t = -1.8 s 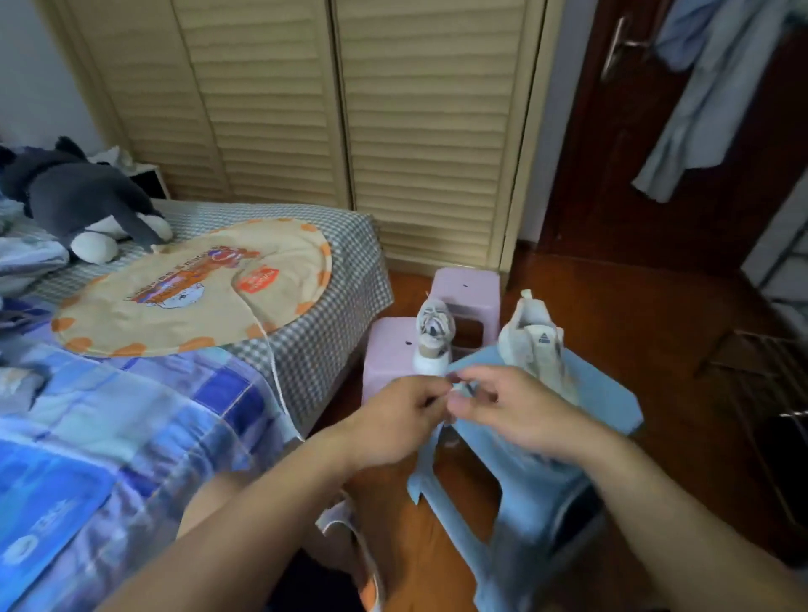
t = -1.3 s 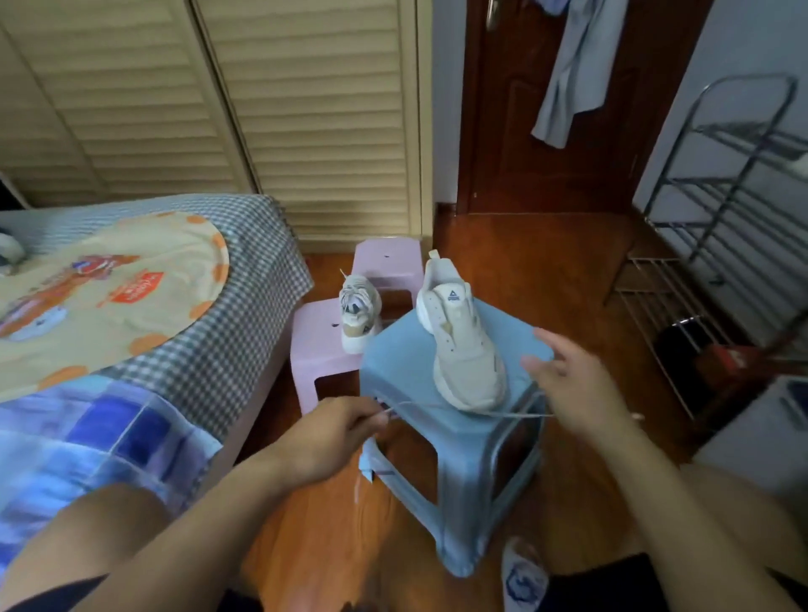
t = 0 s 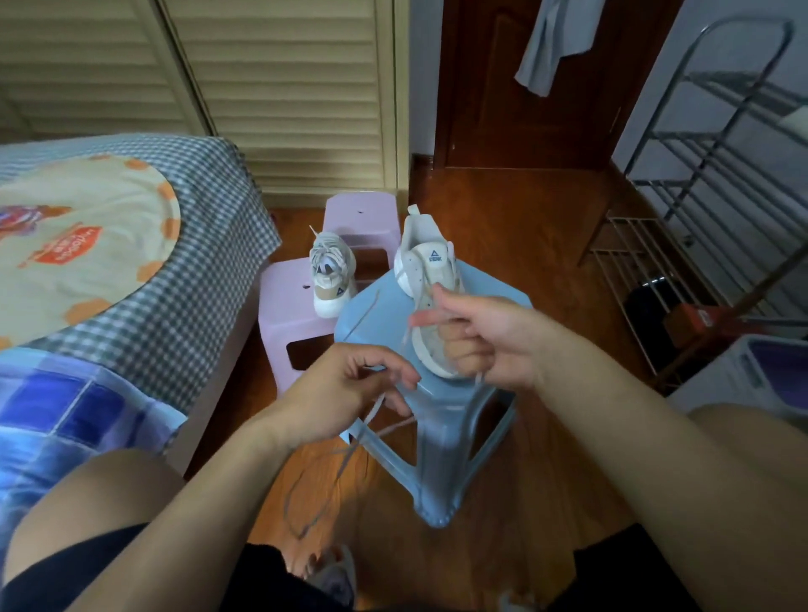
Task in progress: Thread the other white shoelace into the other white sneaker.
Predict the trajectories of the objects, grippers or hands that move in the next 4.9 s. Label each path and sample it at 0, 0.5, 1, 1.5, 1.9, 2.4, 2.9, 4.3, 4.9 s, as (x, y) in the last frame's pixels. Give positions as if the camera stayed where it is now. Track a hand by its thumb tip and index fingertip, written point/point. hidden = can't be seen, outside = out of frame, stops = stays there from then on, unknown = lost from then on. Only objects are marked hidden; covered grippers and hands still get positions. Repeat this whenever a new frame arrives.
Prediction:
white shoelace: (353, 442) (497, 469) (504, 396) (510, 396) (504, 403) (502, 402) (493, 407) (420, 394) (432, 343)
white sneaker with tongue logo: (429, 290) (429, 290) (439, 289) (441, 301) (450, 300) (446, 302) (451, 289) (451, 289) (440, 298)
left hand: (396, 371)/(414, 382) (399, 367)/(420, 339) (444, 299)/(451, 299) (449, 305)/(468, 299) (455, 305)/(467, 308) (432, 235)/(444, 240) (438, 242)/(454, 244) (385, 346)/(398, 356) (409, 330)/(415, 344)
right hand: (431, 292)/(413, 322) (464, 302)/(456, 330) (481, 308)/(478, 315) (475, 308)/(471, 311) (473, 312)/(468, 314) (461, 314)/(447, 290) (481, 261)/(467, 275) (432, 305)/(417, 318) (434, 297)/(423, 289)

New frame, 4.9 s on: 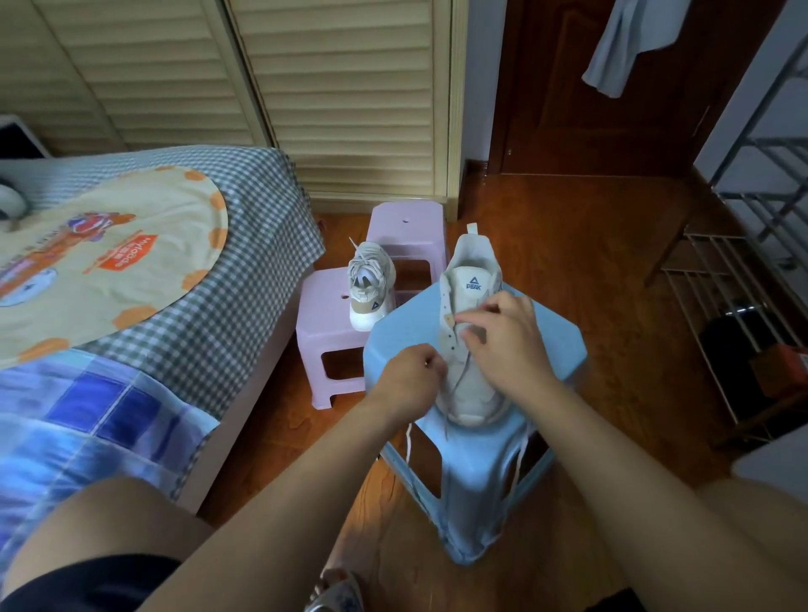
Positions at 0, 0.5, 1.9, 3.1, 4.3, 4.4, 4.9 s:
white shoelace: (461, 379) (446, 416) (459, 379) (442, 385) (523, 391) (518, 376) (454, 357)
left hand: (436, 362)/(441, 378) (438, 348)/(442, 365) (460, 352)/(444, 347) (434, 286)/(445, 291) (466, 370)/(463, 320) (467, 371)/(465, 322) (502, 233)/(510, 230)
right hand: (467, 328)/(455, 317) (455, 333)/(447, 329) (463, 337)/(453, 342) (471, 366)/(462, 352) (466, 278)/(486, 310) (479, 254)/(494, 287) (479, 259)/(489, 278)

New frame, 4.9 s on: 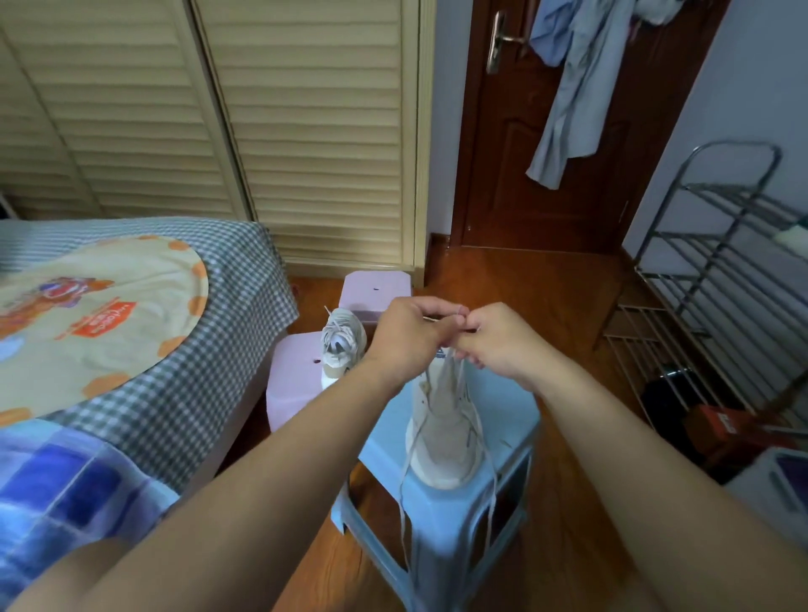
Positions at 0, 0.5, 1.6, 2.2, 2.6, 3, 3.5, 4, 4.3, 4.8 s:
white shoelace: (423, 423) (421, 430) (420, 430) (420, 435) (423, 425) (425, 411) (426, 402) (453, 194) (460, 215) (476, 273)
white sneaker with tongue logo: (444, 410) (444, 410) (444, 410) (444, 410) (441, 404) (436, 401) (436, 404) (434, 390) (433, 394) (440, 404)
left hand: (461, 316)/(467, 313) (448, 324)/(453, 325) (460, 328)/(465, 326) (461, 339)/(468, 340) (457, 318)/(461, 323) (438, 284)/(442, 290) (442, 271)/(445, 278) outside outside/(503, 6) (419, 59)/(438, 66)
right hand: (443, 335)/(452, 352) (456, 329)/(459, 284) (468, 337)/(456, 336) (467, 344)/(459, 347) (428, 428)/(460, 381) (427, 441)/(460, 389) (427, 443)/(461, 391) (422, 420)/(451, 381) (424, 431)/(454, 382) (422, 410)/(442, 391)

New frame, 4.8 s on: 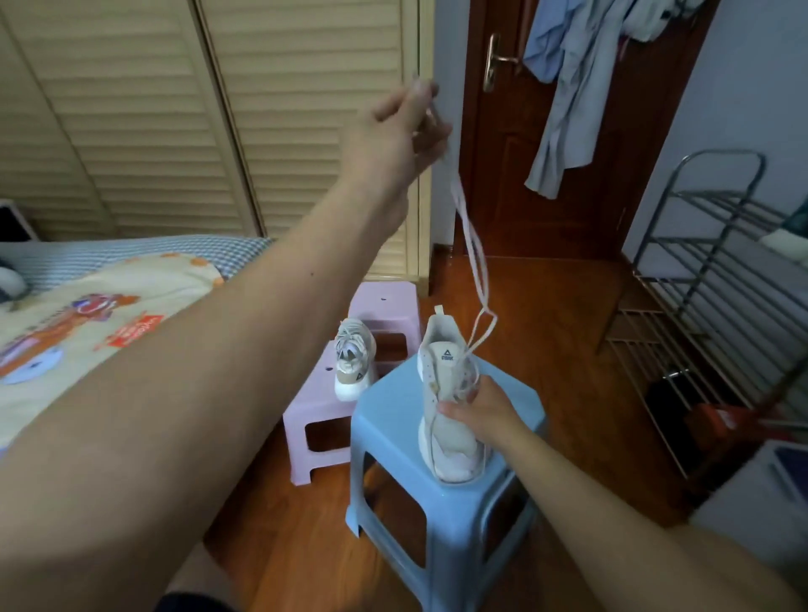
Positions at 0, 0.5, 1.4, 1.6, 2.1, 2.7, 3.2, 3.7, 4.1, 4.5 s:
white shoelace: (480, 278) (452, 397) (438, 398) (434, 388) (440, 326) (471, 353) (433, 377) (380, 469) (448, 396) (546, 405)
left hand: (427, 99)/(443, 103) (429, 389)/(417, 372) (456, 452)/(456, 442) (459, 457)/(459, 443) (464, 475)/(466, 440) (457, 384)/(441, 351) (407, 341)/(409, 327) (400, 422)/(397, 409) (456, 434)/(429, 402) (440, 429)/(437, 373)
right hand: (433, 406)/(451, 390) (472, 424)/(488, 411) (430, 388)/(448, 388) (437, 385)/(450, 398) (450, 301)/(455, 316) (461, 316)/(458, 319) (462, 304)/(454, 291) (424, 379)/(440, 383) (448, 365)/(448, 367) (645, 354)/(633, 353)

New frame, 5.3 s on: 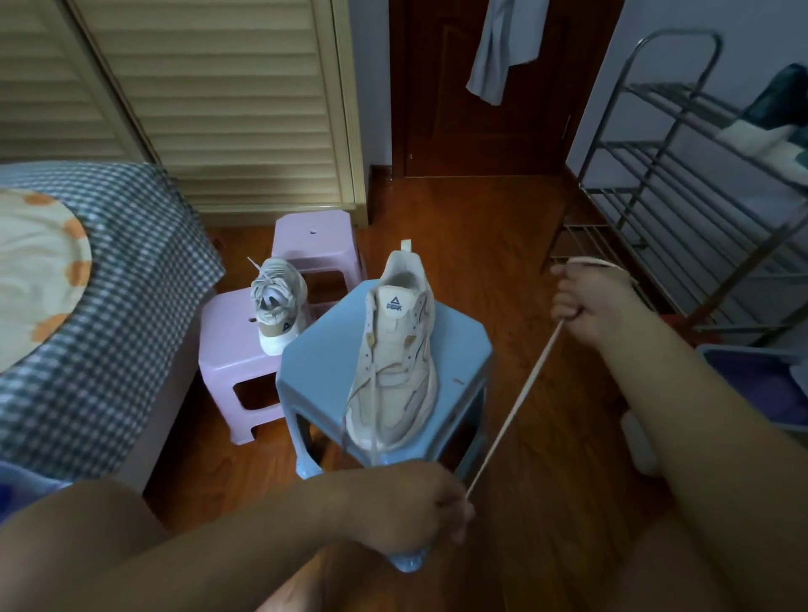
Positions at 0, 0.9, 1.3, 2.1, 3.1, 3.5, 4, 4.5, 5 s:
white shoelace: (505, 423) (425, 357) (403, 333) (532, 448) (421, 410) (419, 407) (407, 394) (380, 371) (367, 351)
left hand: (470, 502)/(447, 530) (388, 340)/(387, 339) (270, 330)/(269, 324) (469, 454)/(494, 433) (408, 348)/(412, 341) (407, 351)/(415, 341) (369, 330)/(378, 336) (309, 305)/(298, 297) (253, 302)/(254, 291)
right hand: (563, 270)/(549, 273) (461, 354)/(444, 355) (558, 307)/(543, 309) (497, 290)/(479, 295) (427, 362)/(445, 376) (418, 361)/(433, 373) (433, 369)/(394, 329) (432, 372)/(396, 331) (446, 359)/(397, 334)

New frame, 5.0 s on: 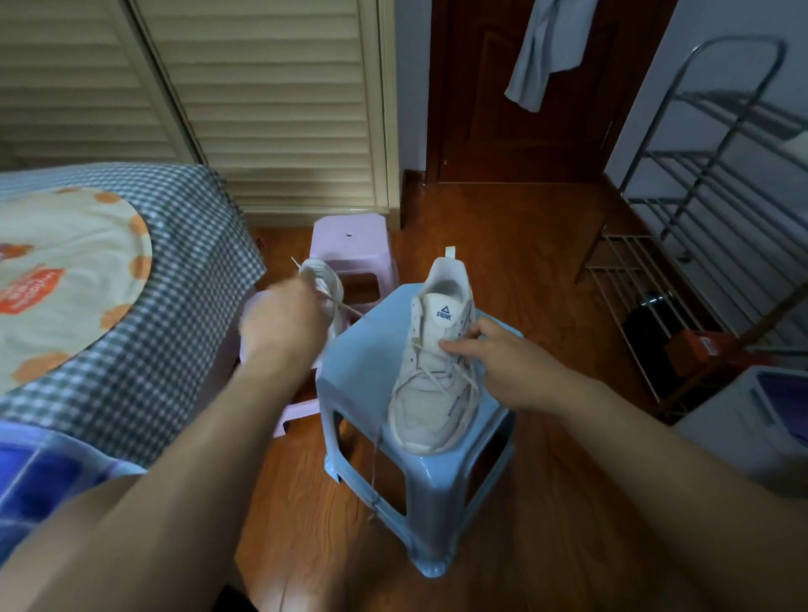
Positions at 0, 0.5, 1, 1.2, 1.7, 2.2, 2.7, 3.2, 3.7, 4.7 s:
white shoelace: (410, 353) (370, 348) (391, 371) (401, 377) (405, 374) (406, 376) (402, 387) (399, 387) (408, 376) (409, 375)
left hand: (306, 301)/(307, 291) (224, 323)/(205, 327) (354, 334)/(364, 339) (358, 338)/(369, 323) (393, 346)/(396, 356) (403, 337)/(400, 346) (390, 356)/(394, 367) (365, 344)/(374, 356) (404, 346)/(397, 358) (409, 348)/(405, 359)
right hand: (489, 366)/(440, 338) (478, 364)/(435, 345) (469, 331)/(451, 314) (455, 337)/(443, 326) (424, 340)/(415, 334) (420, 346)/(413, 332) (432, 348)/(416, 332) (434, 348)/(415, 336) (424, 342)/(415, 336) (416, 350)/(411, 344)

